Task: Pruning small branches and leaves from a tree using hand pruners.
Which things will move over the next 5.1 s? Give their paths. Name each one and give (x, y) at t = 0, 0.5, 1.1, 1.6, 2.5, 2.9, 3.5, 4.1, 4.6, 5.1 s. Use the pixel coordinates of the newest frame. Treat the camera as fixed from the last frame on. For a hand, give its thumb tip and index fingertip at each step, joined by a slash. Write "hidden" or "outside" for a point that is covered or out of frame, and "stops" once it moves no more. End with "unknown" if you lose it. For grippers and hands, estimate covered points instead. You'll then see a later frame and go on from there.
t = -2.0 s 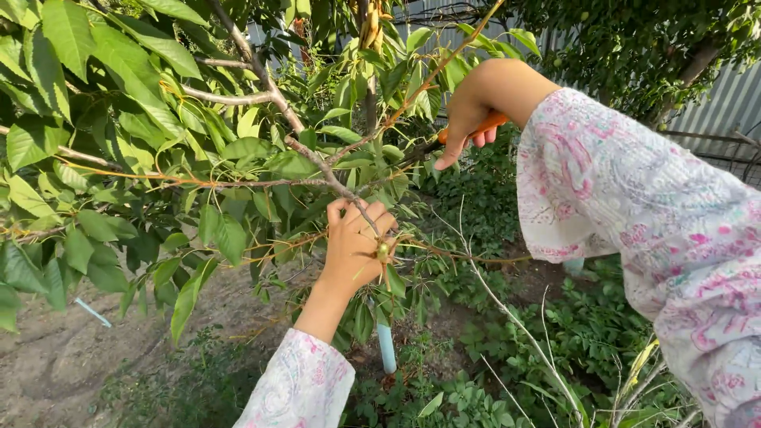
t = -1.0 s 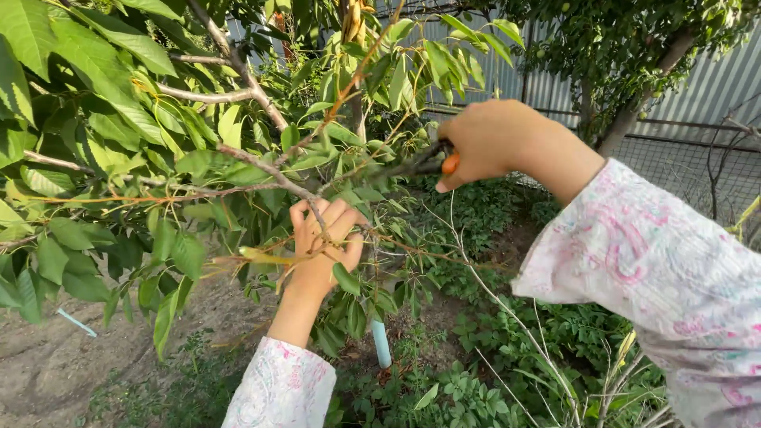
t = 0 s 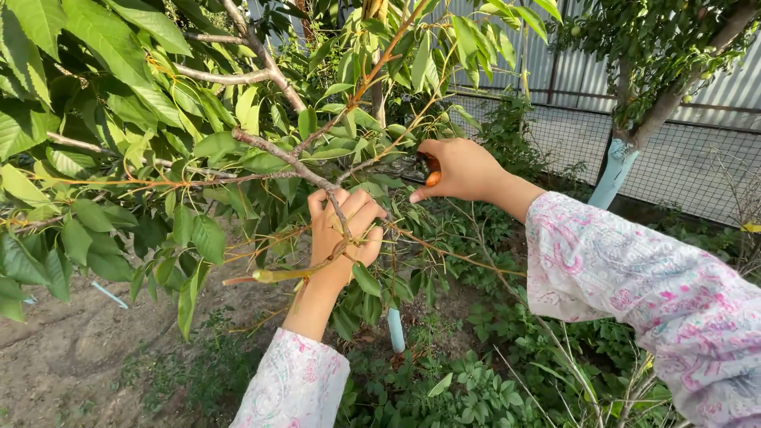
orange-handled pruning shears: (428, 170) (454, 160) (433, 157) (437, 154) (471, 132) (452, 125) (504, 23) (557, 71) (538, 165) (455, 186)
forked tree branch with thin twigs: (303, 172) (296, 174) (299, 170) (301, 170) (311, 170) (318, 166) (340, 118) (387, 22) (389, 57) (338, 116)
left hand: (373, 228)/(378, 217) (368, 226)/(373, 220) (372, 224)/(374, 218) (372, 226)/(372, 221) (378, 225)/(378, 222) (388, 221)/(383, 215) (384, 192)/(393, 168) (375, 165)/(379, 141) (397, 81)/(372, 68) (338, 120)/(336, 130)
right hand: (413, 203)/(425, 160) (446, 182)/(471, 145) (438, 178)/(444, 128) (442, 177)/(450, 125) (471, 172)/(468, 123) (454, 165)/(476, 127) (476, 51)/(521, 81) (588, 16)/(494, 63) (551, 140)/(497, 151) (448, 183)/(417, 211)

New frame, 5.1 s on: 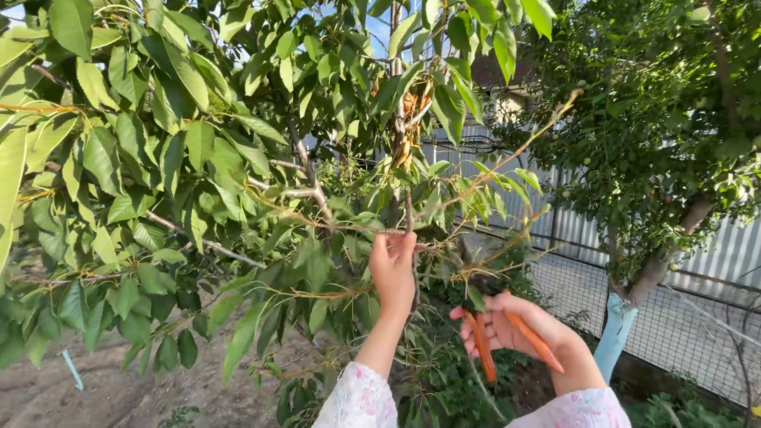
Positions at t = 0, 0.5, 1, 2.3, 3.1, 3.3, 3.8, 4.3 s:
orange-handled pruning shears: (492, 304) (470, 296) (457, 289) (515, 280) (506, 306) (515, 327) (515, 364) (458, 368)
forked tree branch with thin twigs: (409, 231) (403, 274) (412, 281) (429, 269) (430, 272) (437, 242) (468, 206) (467, 196)
left hand: (410, 234)/(406, 240) (373, 274)/(385, 285) (380, 278)/(392, 289) (405, 268)/(417, 284) (405, 271)/(420, 282) (412, 268)/(423, 274) (404, 298)/(401, 295) (394, 280)/(391, 273)
right hand: (488, 300)/(457, 318) (464, 307)/(464, 312) (443, 309)/(447, 310) (487, 296)/(537, 261) (501, 321)/(519, 300) (494, 344)/(530, 325) (481, 362)/(505, 360) (435, 373)/(459, 366)

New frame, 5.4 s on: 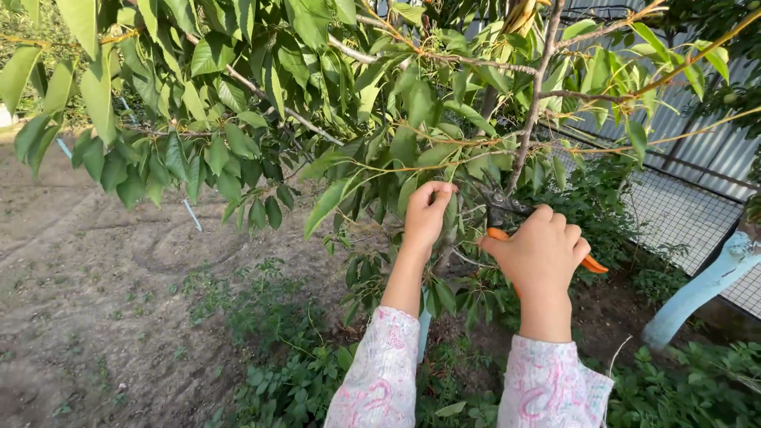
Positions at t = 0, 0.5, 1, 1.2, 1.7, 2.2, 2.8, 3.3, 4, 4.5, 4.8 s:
orange-handled pruning shears: (502, 226) (474, 222) (427, 253) (423, 268) (374, 283) (371, 287) (419, 285) (428, 297) (398, 305) (392, 298) (407, 302)
forked tree branch with thin twigs: (539, 75) (525, 69) (526, 99) (526, 99) (488, 104) (482, 80) (498, 89) (510, 72) (493, 85) (492, 89) (492, 92)
left hand: (449, 186)/(455, 189) (433, 196)/(434, 198) (357, 176)/(342, 150) (353, 174)/(334, 152) (321, 243)/(322, 249) (269, 245)/(245, 230) (361, 196)/(360, 206) (383, 211)/(376, 211) (364, 216)/(356, 215) stops
right hand: (479, 245)/(539, 222) (453, 242)/(493, 235) (408, 269)/(456, 242) (393, 272)/(427, 273) (348, 284)/(359, 290) (349, 284)/(356, 292) (400, 280)/(402, 287) (401, 307)/(410, 289) (373, 324)/(395, 308) (370, 316)/(378, 298) (383, 308)/(398, 315)

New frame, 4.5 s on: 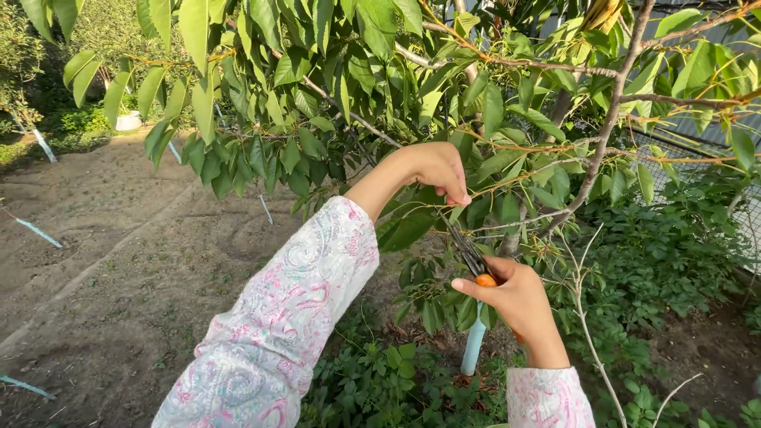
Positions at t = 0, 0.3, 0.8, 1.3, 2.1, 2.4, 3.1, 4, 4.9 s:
orange-handled pruning shears: (482, 273) (495, 283) (484, 298) (469, 295) (434, 300) (462, 287) (522, 273) (530, 263) (525, 242)
forked tree branch with thin twigs: (621, 76) (621, 80) (639, 62) (646, 74) (632, 65) (558, 81) (634, 86) (646, 80) (670, 77)
left hand: (464, 204)/(458, 202) (462, 201)/(457, 199) (459, 183)/(454, 184) (476, 203)/(468, 200) (466, 203)/(462, 199) (418, 194)/(416, 191) (505, 231)/(494, 235) (513, 237)/(503, 240) (529, 254)/(516, 262)
right hand: (459, 285)/(468, 273) (472, 283)/(485, 293) (474, 299)/(475, 280) (450, 298)/(468, 278) (409, 310)/(443, 317) (437, 286)/(458, 277) (506, 268)/(520, 270) (514, 260)/(523, 256) (529, 268)/(521, 273)

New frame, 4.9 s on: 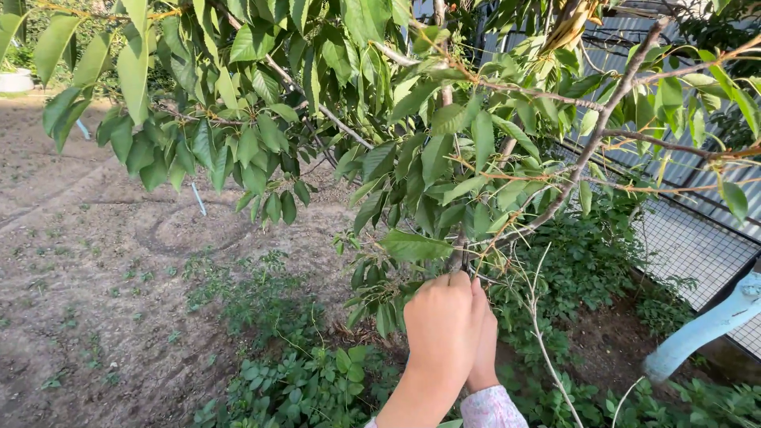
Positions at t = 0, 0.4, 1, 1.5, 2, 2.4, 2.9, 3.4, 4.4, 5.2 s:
orange-handled pruning shears: (464, 266) (470, 263) (463, 268) (458, 263) (461, 271) (488, 302) (484, 285) (530, 326) (550, 257) (548, 274)
forked tree branch with thin twigs: (605, 109) (603, 121) (595, 120) (593, 116) (586, 116) (588, 128) (586, 129) (591, 120) (618, 139) (637, 142)
left hand: (476, 286)/(462, 295) (470, 291)/(458, 299) (469, 292)/(454, 302) (466, 287)/(450, 300) (465, 285)/(448, 298) (471, 290)/(455, 302) (473, 290)/(455, 304) (444, 268)/(430, 282) (504, 325)/(488, 334) (503, 321)/(488, 332)
right hand: (469, 294)/(460, 298) (465, 292)/(455, 311) (454, 294)/(453, 299) (456, 298)/(450, 286) (437, 307)/(459, 283) (472, 296)/(485, 290) (470, 272)/(468, 272) (534, 326)/(511, 333) (519, 256)/(569, 270) (518, 269)/(559, 278)

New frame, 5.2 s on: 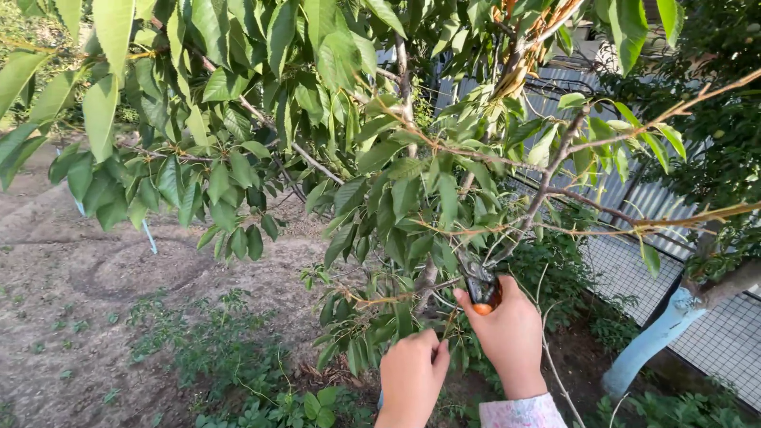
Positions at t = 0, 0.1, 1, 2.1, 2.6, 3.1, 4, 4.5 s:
orange-handled pruning shears: (483, 294) (497, 296) (511, 281) (521, 296) (477, 316) (478, 328) (537, 278) (554, 211)
forked tree branch with thin twigs: (548, 172) (539, 168) (541, 176) (547, 179) (564, 153) (583, 132) (554, 127) (573, 104)
left hand: (446, 343)/(432, 355) (446, 345)/(432, 357) (450, 353)/(436, 363) (447, 350)/(432, 361) (430, 335)/(418, 346) (377, 279)/(369, 296) (405, 105)/(408, 114) (402, 162)/(389, 173)
right hand: (456, 291)/(493, 297) (468, 295)/(507, 302) (478, 279)/(544, 273) (487, 294)/(543, 292) (452, 315)/(494, 308) (449, 329)/(454, 317) (541, 275)/(503, 284) (518, 229)/(543, 213)

